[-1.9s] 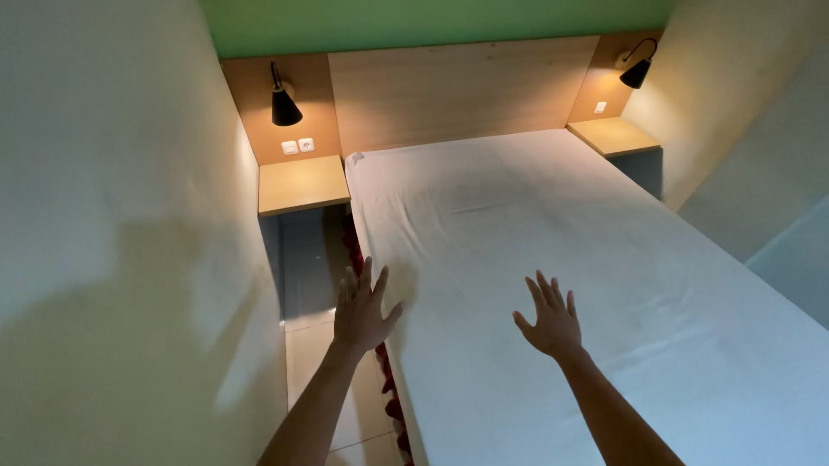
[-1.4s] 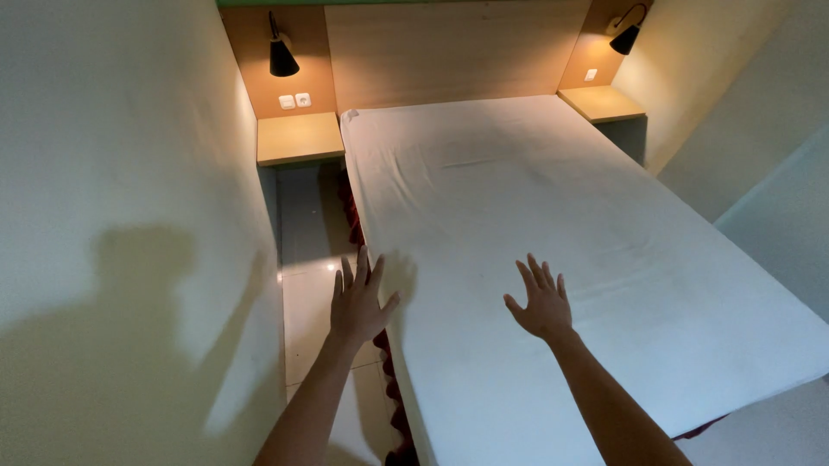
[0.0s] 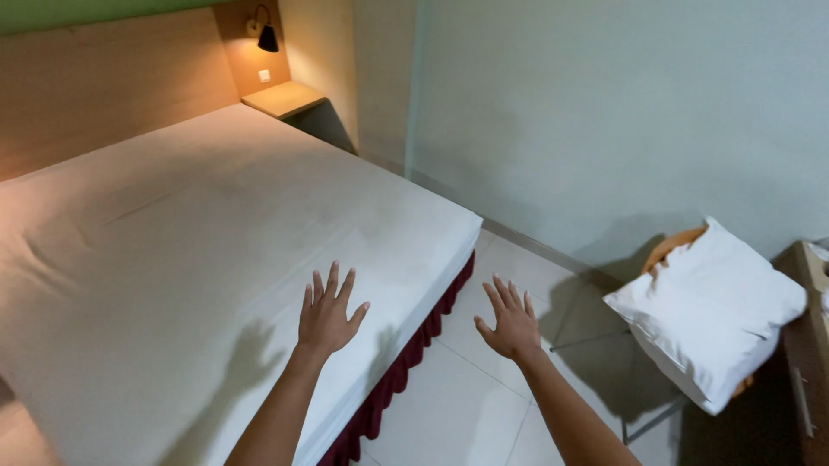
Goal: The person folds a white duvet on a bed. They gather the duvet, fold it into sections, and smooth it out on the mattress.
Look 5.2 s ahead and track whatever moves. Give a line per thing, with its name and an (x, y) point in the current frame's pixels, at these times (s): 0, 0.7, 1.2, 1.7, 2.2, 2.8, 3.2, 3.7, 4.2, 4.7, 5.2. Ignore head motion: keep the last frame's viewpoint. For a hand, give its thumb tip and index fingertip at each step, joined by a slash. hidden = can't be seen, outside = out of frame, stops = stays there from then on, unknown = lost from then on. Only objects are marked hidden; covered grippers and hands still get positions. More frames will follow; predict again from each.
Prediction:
left hand: (367, 305)/(351, 270) (489, 268)/(479, 239) (525, 241)/(516, 216) (587, 231)/(579, 208) (662, 242)/(648, 220) (720, 248)/(716, 226) (776, 256)/(775, 235) outside outside outside outside
right hand: (476, 319)/(486, 283) (599, 300)/(617, 269) (624, 276)/(642, 249) (685, 261)/(703, 240) (755, 269)/(769, 247) (813, 291)/outside outside outside outside outside outside

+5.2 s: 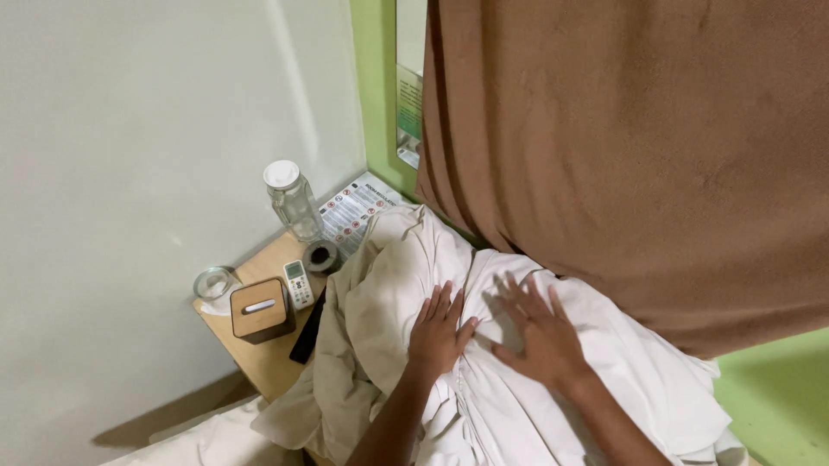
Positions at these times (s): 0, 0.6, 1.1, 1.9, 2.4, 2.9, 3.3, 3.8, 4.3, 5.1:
white duvet: (486, 356) (491, 362) (498, 379) (506, 385) (512, 378) (511, 374) (508, 380) (508, 383) (495, 378) (475, 372)
left hand: (474, 322)/(459, 292) (497, 337)/(491, 300) (489, 350)/(482, 315) (535, 363)/(528, 326) (548, 365)/(536, 326) (574, 369)/(543, 314) (568, 387)/(549, 324) (544, 369)/(545, 336) (485, 379)/(492, 343) (462, 367)/(455, 334)
right hand: (491, 347)/(494, 290) (471, 359)/(492, 315) (532, 346)/(558, 297) (539, 362)/(555, 318) (545, 389)/(558, 328) (568, 396)/(576, 320) (565, 397)/(578, 331) (562, 374)/(564, 337) (533, 390)/(513, 336) (488, 370)/(494, 308)

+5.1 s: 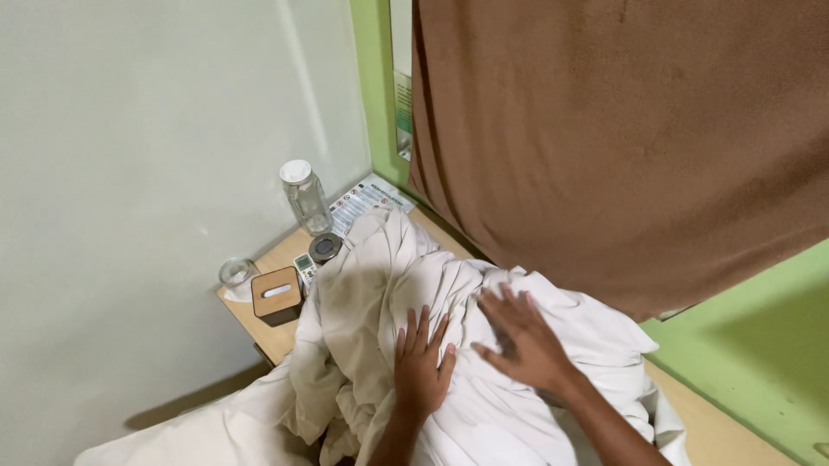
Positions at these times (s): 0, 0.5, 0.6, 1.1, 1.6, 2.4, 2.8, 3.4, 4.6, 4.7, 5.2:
white duvet: (466, 360) (463, 351) (462, 350) (461, 346) (466, 351) (464, 357) (454, 358) (435, 348) (496, 357) (502, 356) (504, 364)
left hand: (451, 348)/(445, 317) (450, 347)/(451, 316) (450, 344)/(455, 315) (453, 343)/(453, 314) (480, 368)/(481, 334) (434, 362)/(425, 340) (367, 333)/(323, 321) (338, 344)/(316, 334) (474, 322)/(469, 293) (478, 331)/(470, 298) (473, 340)/(459, 309)
right hand: (475, 348)/(481, 291) (476, 328)/(493, 272) (476, 325)/(489, 275) (459, 331)/(478, 271) (496, 349)/(501, 305) (429, 339)/(436, 295) (413, 350)/(401, 293) (374, 357)/(354, 310) (502, 333)/(476, 307) (505, 339)/(475, 307) (488, 360)/(530, 304)

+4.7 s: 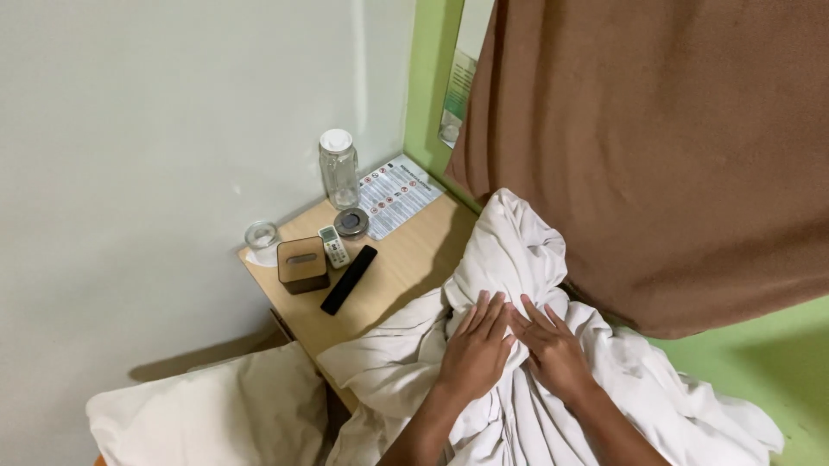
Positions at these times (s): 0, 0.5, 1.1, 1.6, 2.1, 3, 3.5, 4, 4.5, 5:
white duvet: (534, 369) (531, 375) (538, 382) (536, 386) (547, 383) (558, 411) (529, 421) (510, 409) (503, 385) (484, 373)
left hand: (513, 341)/(506, 304) (501, 348)/(488, 314) (483, 348)/(481, 319) (449, 330)/(462, 313) (476, 305)/(505, 294) (439, 381)/(471, 346) (402, 415)/(436, 361) (406, 400)/(437, 357) (399, 359)/(428, 339) (379, 342)/(405, 321)
right hand: (535, 350)/(507, 313) (513, 369)/(560, 315) (522, 329)/(538, 295) (447, 354)/(506, 309) (457, 352)/(503, 308) (472, 407)/(473, 353) (435, 434)/(442, 371) (404, 426)/(451, 358) (387, 385)/(438, 341) (367, 365)/(413, 325)

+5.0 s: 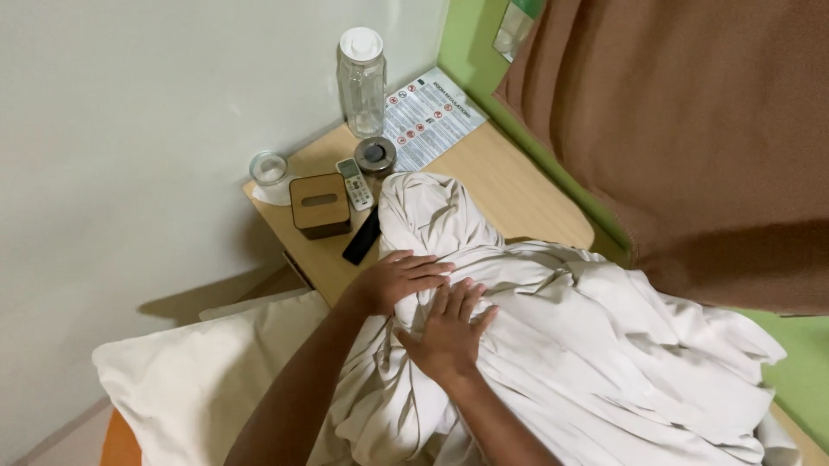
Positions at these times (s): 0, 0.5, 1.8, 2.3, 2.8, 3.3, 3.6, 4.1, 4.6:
white duvet: (538, 347) (542, 341) (583, 354) (603, 368) (596, 373) (583, 369) (583, 365) (585, 363) (590, 368)
left hand: (410, 303)/(441, 281) (481, 299)/(497, 263) (653, 323)/(641, 285) (522, 341)/(542, 300) (445, 389)/(510, 311) (445, 325)/(455, 319) (473, 345)/(475, 329) (503, 333)/(536, 312) (494, 329)/(514, 309)
right hand: (397, 331)/(451, 286) (530, 282)/(553, 248) (627, 299)/(634, 274) (559, 329)/(579, 288) (515, 380)/(544, 305) (457, 391)/(528, 312) (465, 374)/(530, 310) (486, 366)/(520, 312) (501, 374)/(517, 322)

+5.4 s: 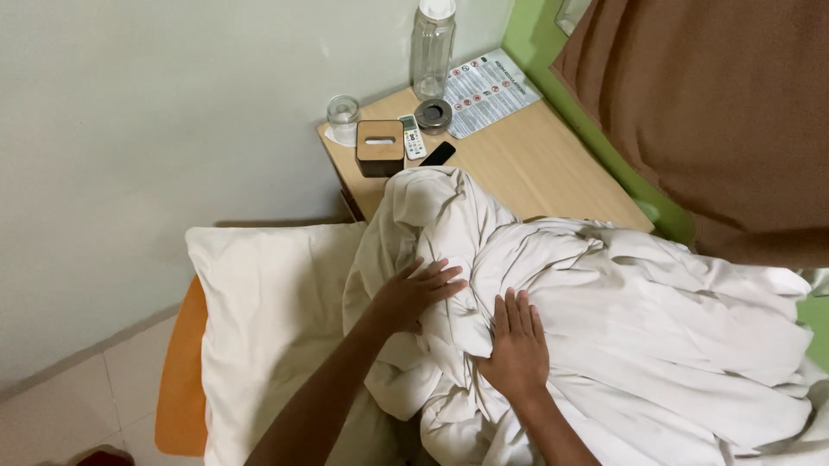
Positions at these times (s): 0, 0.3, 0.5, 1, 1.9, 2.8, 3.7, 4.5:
white duvet: (563, 330) (558, 322) (561, 317) (560, 309) (544, 332) (344, 333) (343, 401) outside
left hand: (418, 338)/(465, 281) (427, 313)/(471, 276) (441, 294)/(469, 272) (455, 304)/(477, 262) (426, 318)/(451, 305) (238, 387)/(248, 359) (244, 447)/(240, 418) outside
right hand: (474, 349)/(499, 296) (443, 346)/(495, 283) (421, 346)/(487, 282) (448, 326)/(490, 277) (462, 355)/(458, 303) (294, 400)/(256, 364) (326, 421)/(295, 377) outside

